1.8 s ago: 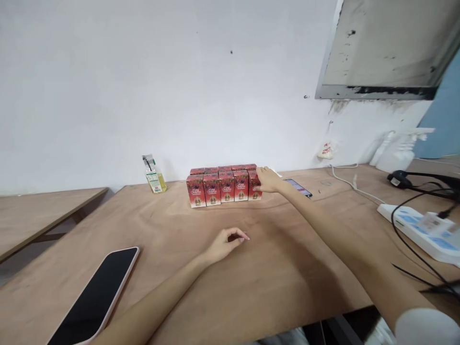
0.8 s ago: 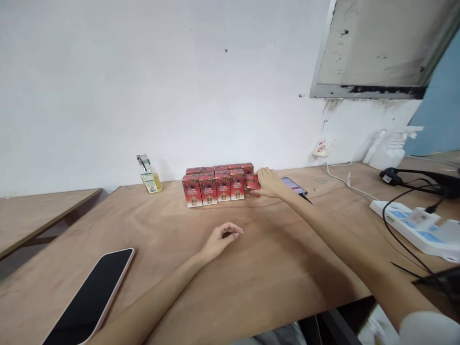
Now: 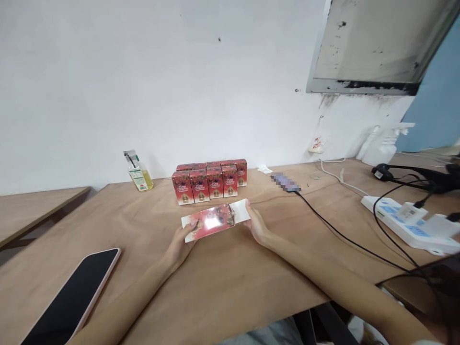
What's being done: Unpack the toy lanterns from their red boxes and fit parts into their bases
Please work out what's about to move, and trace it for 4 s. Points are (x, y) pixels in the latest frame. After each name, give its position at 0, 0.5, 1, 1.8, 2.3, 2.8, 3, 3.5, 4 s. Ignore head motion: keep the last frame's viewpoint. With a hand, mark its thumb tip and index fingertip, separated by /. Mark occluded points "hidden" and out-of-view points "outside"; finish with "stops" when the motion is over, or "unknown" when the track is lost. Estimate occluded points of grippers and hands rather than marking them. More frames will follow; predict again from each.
red lantern box: (210, 222) (208, 219) (219, 226) (221, 229) (176, 210) (198, 227) (200, 226) (194, 233) (201, 238)
red toy lantern: hidden hidden hidden hidden (256, 192) (259, 208) stops
left hand: (199, 221)/(206, 219) (196, 219)/(201, 218) (215, 238)/(206, 220) (218, 248)/(205, 223) (187, 218)/(158, 201) (205, 234)/(202, 217) (208, 239)/(208, 224) (210, 243)/(216, 234) (214, 256)/(211, 217)
right hand: (247, 201)/(234, 203) (240, 209)/(237, 220) (235, 222)/(234, 223) (236, 217)/(237, 219) (273, 183)/(274, 186) (263, 189)/(263, 192) (235, 218)/(237, 213) (218, 245)/(228, 228) (224, 254)/(230, 243)

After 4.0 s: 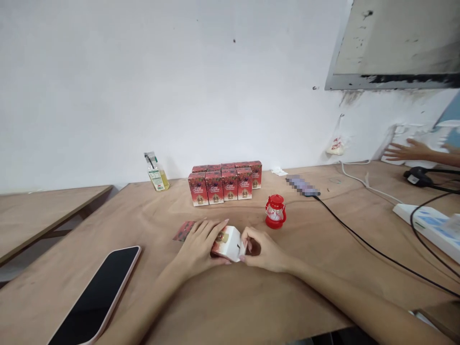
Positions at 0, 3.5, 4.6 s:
red lantern box: (217, 241) (138, 193) (140, 194)
red toy lantern: (275, 212) (275, 212) (238, 225)
left hand: (231, 260)/(228, 220) (162, 194)/(146, 189) (242, 233)/(231, 233)
right hand: (241, 260)/(248, 248) (256, 245)/(246, 234) (261, 219)/(256, 224)

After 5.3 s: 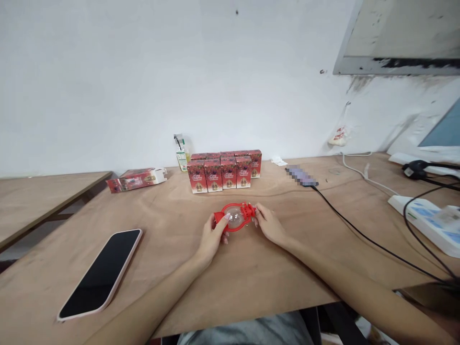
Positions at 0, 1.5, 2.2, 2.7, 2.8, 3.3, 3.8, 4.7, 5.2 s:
red toy lantern: (234, 218) (229, 225) (223, 226) (223, 226) (219, 223) (218, 217) (220, 219) (222, 225) (220, 231)
small white pull tab: hidden hidden (237, 226) (237, 226) (238, 222) (257, 197) (257, 207) stops
white battery cover: hidden (235, 224) (236, 226) (236, 225) (231, 222) (222, 215) (224, 217) (229, 223) (233, 229)
left hand: (231, 214)/(227, 221) (234, 223)/(235, 212) (230, 224)/(235, 214) (227, 225)/(233, 215) (221, 224)/(228, 213) (224, 220)/(218, 208) unknown
right hand: (254, 207)/(257, 219) (238, 229)/(240, 224) (238, 225)/(239, 229) (238, 224)/(240, 230) (240, 220)/(240, 226) (260, 196)/(260, 198) (260, 204)/(260, 207) (237, 221)/(234, 221) (235, 223)/(237, 227)

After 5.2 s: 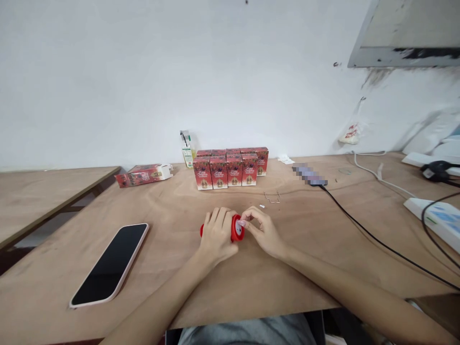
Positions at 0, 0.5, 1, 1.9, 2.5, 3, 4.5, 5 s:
white battery cover: (239, 227) (239, 225) (240, 225) (268, 202) (273, 205) (278, 207) stops
right hand: (240, 221)/(242, 225) (242, 220)/(244, 223) (239, 224)/(245, 222) (268, 202)/(267, 205) (261, 201)/(261, 202) (240, 227)/(238, 225) (237, 234)/(243, 233) (230, 243)/(239, 229)

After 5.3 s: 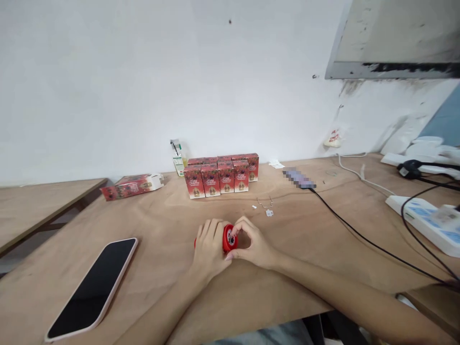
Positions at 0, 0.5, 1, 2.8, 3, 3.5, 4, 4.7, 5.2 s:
red toy lantern: (220, 239) (219, 236) (219, 234) (271, 196) (267, 197) (260, 203) (245, 186) (241, 195) (242, 194)
left hand: (231, 243)/(230, 232) (225, 243)/(230, 230) (221, 239)/(227, 226) (273, 225)/(285, 187) (276, 205)/(264, 180) (271, 211)/(264, 194) (252, 185)/(244, 177) (249, 197)/(239, 187) (247, 204)/(239, 200)
right hand: (224, 258)/(234, 239) (224, 252)/(234, 241) (233, 227)/(236, 229) (268, 194)/(260, 199) (265, 196)/(258, 201) (258, 205)/(248, 202) (263, 199)/(252, 201) (262, 215)/(249, 208) (258, 211)/(251, 209)

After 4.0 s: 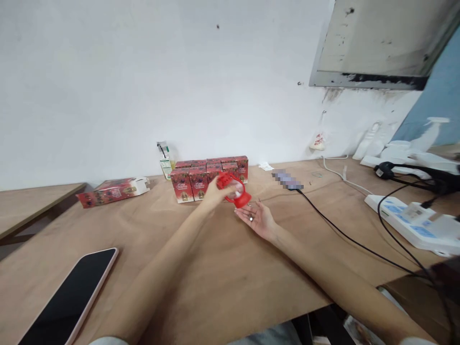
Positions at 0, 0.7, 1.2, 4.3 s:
red toy lantern: (234, 190) (230, 199) (232, 198) (236, 199)
red lantern box: (231, 174) (231, 174) (231, 174) (223, 231)
left hand: (241, 188)/(233, 180) (239, 200)/(229, 191) (237, 207)/(229, 204) (212, 238)/(208, 211)
right hand: (253, 202)/(242, 205) (252, 218)/(239, 212) (248, 214)/(241, 212) (247, 217)/(240, 217)

